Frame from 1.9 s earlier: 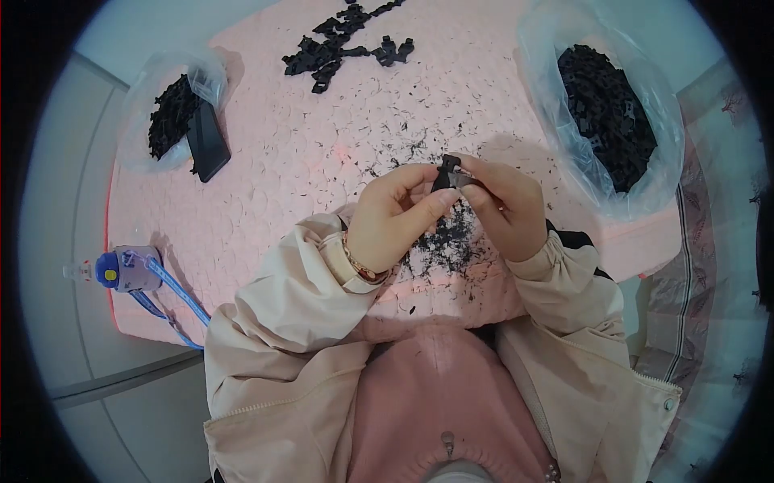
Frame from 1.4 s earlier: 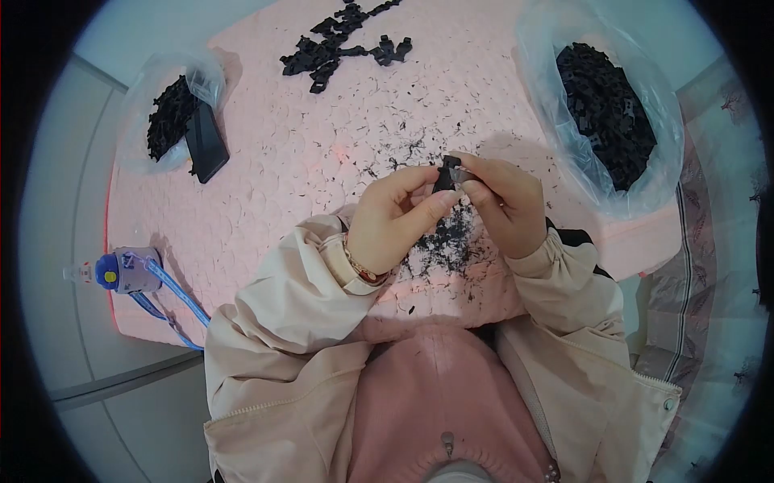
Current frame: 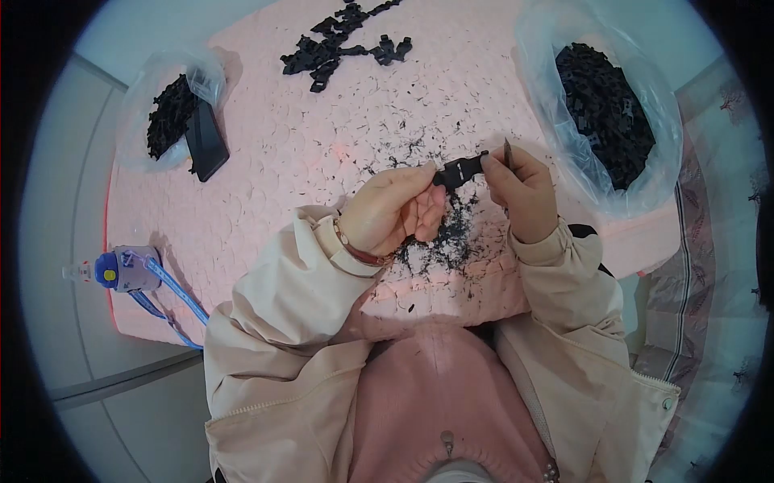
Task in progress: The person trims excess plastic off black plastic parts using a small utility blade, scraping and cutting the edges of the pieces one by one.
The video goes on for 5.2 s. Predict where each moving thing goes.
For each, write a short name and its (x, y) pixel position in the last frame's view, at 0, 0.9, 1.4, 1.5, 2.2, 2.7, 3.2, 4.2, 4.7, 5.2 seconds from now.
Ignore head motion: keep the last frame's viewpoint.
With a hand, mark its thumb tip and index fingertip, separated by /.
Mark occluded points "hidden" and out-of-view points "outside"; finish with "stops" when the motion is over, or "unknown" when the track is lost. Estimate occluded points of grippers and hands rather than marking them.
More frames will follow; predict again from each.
small metal utility blade: (508, 155) (518, 154) (518, 155) (508, 161) (488, 170) (486, 165) (509, 170) (537, 142) (506, 142) (465, 68)
black slotted plastic part: (319, 80) (319, 80) (319, 80) (319, 80) (319, 80) (319, 80) (319, 80) (319, 80) (307, 83) (399, 90)
left hand: (420, 161)/(436, 205) (429, 172)/(439, 185) (425, 165)/(434, 182) (419, 162)/(428, 183) (414, 154)/(419, 183) (312, 154)/(301, 112) (250, 173)/(220, 168) (277, 114)/(269, 114) (302, 90)/(304, 95) (360, 98)/(397, 119)
right hand: (486, 160)/(479, 167) (495, 159)/(480, 168) (494, 156)/(483, 170) (482, 164)/(476, 179) (478, 175)/(471, 170) (476, 173)/(462, 161) (502, 179)/(484, 155) (519, 152)/(504, 133) (496, 155)/(487, 140) (452, 90)/(435, 88)

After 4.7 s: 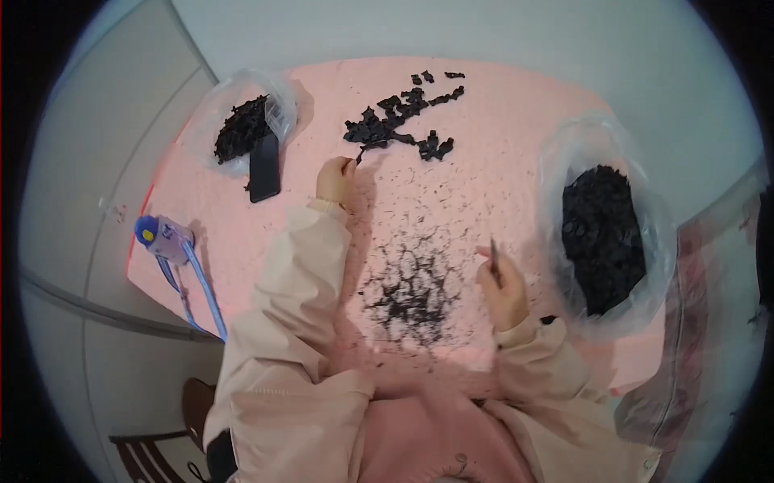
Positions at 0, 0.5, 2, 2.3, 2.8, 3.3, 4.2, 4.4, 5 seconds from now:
small metal utility blade: (495, 257) (468, 196) (451, 205) (446, 207) (452, 204) (453, 197) (453, 196) (453, 195) (466, 188)
black slotted plastic part: (359, 157) (413, 204) (429, 183) (432, 187) (435, 193) (435, 196) (430, 191) (433, 194) (438, 198)
left hand: (354, 162)/(354, 165) (382, 204)/(407, 224) (420, 207)/(438, 186) (419, 213)/(432, 188) (427, 226)/(428, 197) (430, 218)/(439, 198) (430, 217)/(437, 201) (429, 219)/(437, 200) (434, 217)/(450, 209)
right hand: (483, 267)/(480, 252) (451, 213)/(442, 206) (467, 221)/(462, 198) (464, 221)/(460, 197) (467, 218)/(464, 195) (463, 211)/(465, 188) (464, 207)/(462, 188) (463, 205)/(463, 187) (478, 196)/(481, 178)

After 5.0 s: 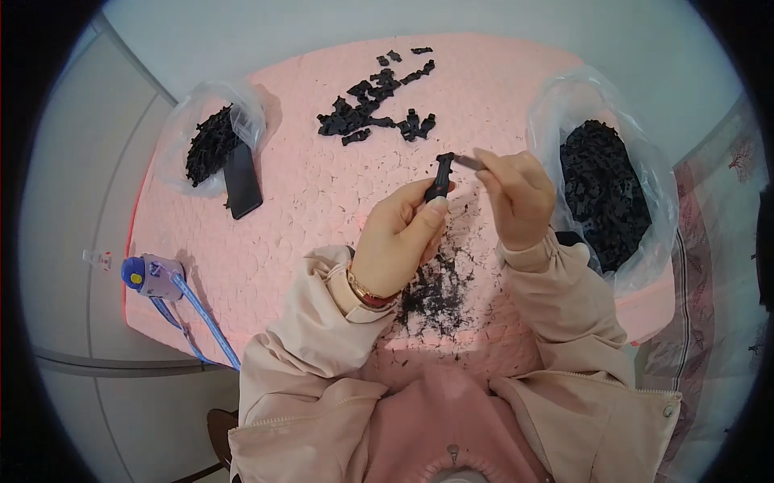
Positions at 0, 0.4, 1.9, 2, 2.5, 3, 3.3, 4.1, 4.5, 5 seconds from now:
small metal utility blade: (469, 163) (481, 161) (463, 175) (458, 180) (458, 181) (462, 170) (464, 165) (465, 174) (465, 175) (467, 166)
left hand: (442, 201)/(455, 189) (448, 211)/(443, 182) (438, 198)/(442, 184) (438, 200)/(439, 184) (439, 204)/(439, 190) (444, 205)/(450, 196) (446, 204)/(452, 198) (443, 204)/(456, 202) stops
right hand: (482, 170)/(484, 151) (484, 173)/(468, 154) (477, 187)/(471, 170) (474, 190)/(468, 173) (475, 190)/(470, 175) (473, 182)/(472, 162) (477, 176)/(476, 158) (482, 184)/(478, 171) (478, 186)/(481, 166) (480, 175)/(486, 160)

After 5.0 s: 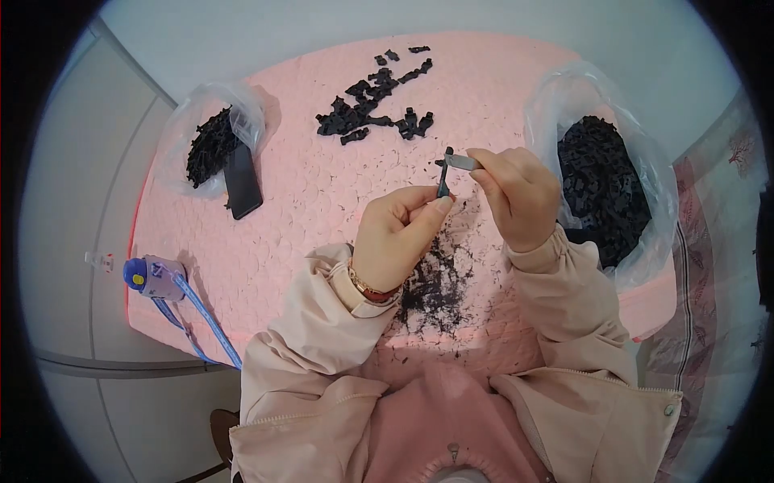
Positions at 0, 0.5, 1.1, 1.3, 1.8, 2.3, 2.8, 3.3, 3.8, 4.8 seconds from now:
small metal utility blade: (462, 162) (487, 140) (496, 154) (493, 164) (459, 185) (457, 189) (499, 148) (489, 188) (450, 203) (450, 216)
black slotted plastic part: (444, 175) (452, 181) (460, 184) (459, 197) (428, 187) (428, 190) (444, 186) (453, 211) (426, 200) (420, 213)
left hand: (441, 201)/(452, 203) (433, 195)/(466, 216) (441, 193)/(478, 203) (443, 195)/(478, 204) (438, 203)/(439, 178) (435, 204)/(441, 179) (439, 199)/(458, 195) (440, 198)/(467, 225) (447, 214)/(438, 194) (455, 230)/(421, 218)
right hand: (475, 171)/(480, 156) (487, 161)/(476, 151) (485, 173)/(477, 169) (482, 180)/(472, 174) (471, 196)/(461, 180) (471, 197)/(460, 180) (503, 159)/(490, 140) (471, 199)/(467, 197) (470, 209)/(463, 196) (474, 222)/(461, 198)

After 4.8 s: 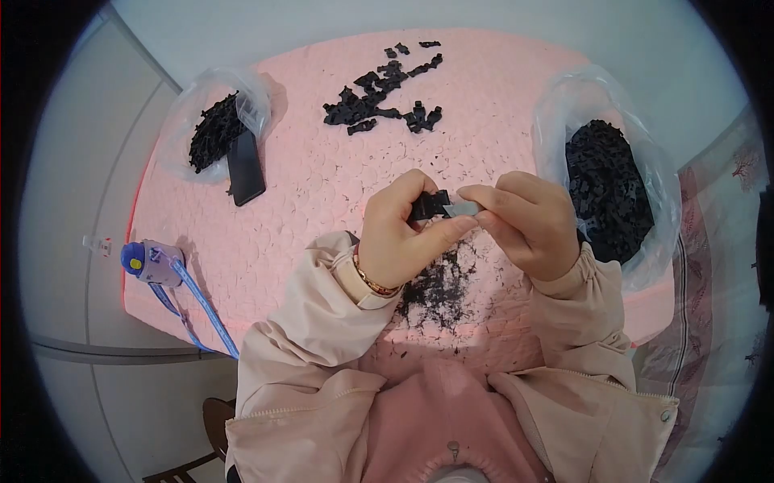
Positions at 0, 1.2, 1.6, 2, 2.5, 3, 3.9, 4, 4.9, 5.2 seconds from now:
small metal utility blade: (461, 209) (460, 207) (460, 209) (460, 207) (459, 211) (457, 205) (507, 150) (509, 150) (520, 158) (513, 143)
black slotted plastic part: (429, 205) (426, 201) (427, 206) (428, 213) (427, 209) (425, 213) (466, 183) (468, 184) (475, 188) (474, 179)
left hand: (465, 223)/(430, 210) (466, 222)/(421, 208) (465, 223)/(419, 215) (462, 225)/(420, 222) (468, 226)/(430, 222) (464, 220)/(431, 224) (449, 205)/(454, 180) (449, 203)/(457, 178) (451, 190)/(466, 220) (441, 184)/(455, 219)
right hand: (484, 217)/(473, 192) (480, 217)/(476, 195) (479, 219)/(476, 195) (477, 216)/(476, 194) (479, 219)/(474, 197) (481, 209)/(474, 193) (493, 163)/(492, 181) (497, 163)/(493, 182) (497, 168)/(491, 176) (508, 160)/(489, 155)

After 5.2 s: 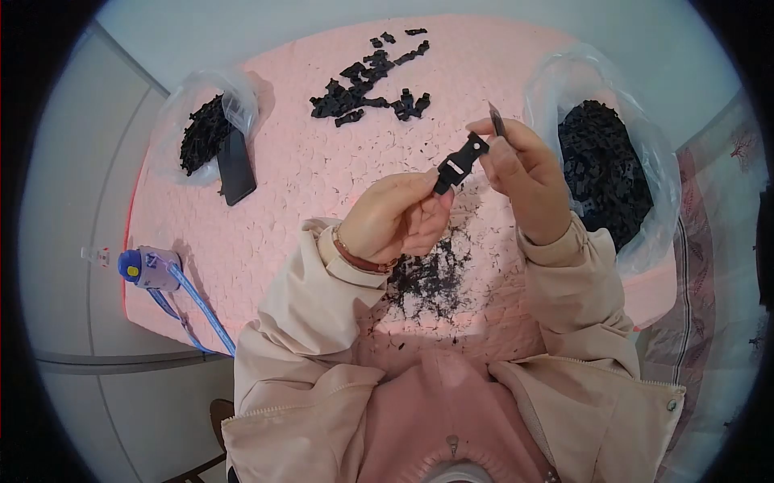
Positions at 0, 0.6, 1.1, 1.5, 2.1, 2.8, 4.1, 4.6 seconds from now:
small metal utility blade: (498, 123) (462, 200) (451, 185) (450, 183) (450, 183) (448, 172) (465, 185) (466, 185)
black slotted plastic part: (460, 163) (439, 149) (452, 160) stops
left hand: (426, 170)/(442, 206) (411, 178)/(415, 162) (429, 184)/(425, 171) (427, 181)/(424, 169) (427, 178)/(427, 166) (434, 184)/(429, 175) (438, 192)/(431, 181) (435, 191)/(430, 179)
right hand: (494, 141)/(474, 138) (461, 164)/(441, 178) (457, 172)/(437, 175) (455, 172)/(435, 170) (450, 175)/(432, 171) (444, 187)/(436, 175) (439, 192)/(446, 178) (438, 194)/(456, 183)

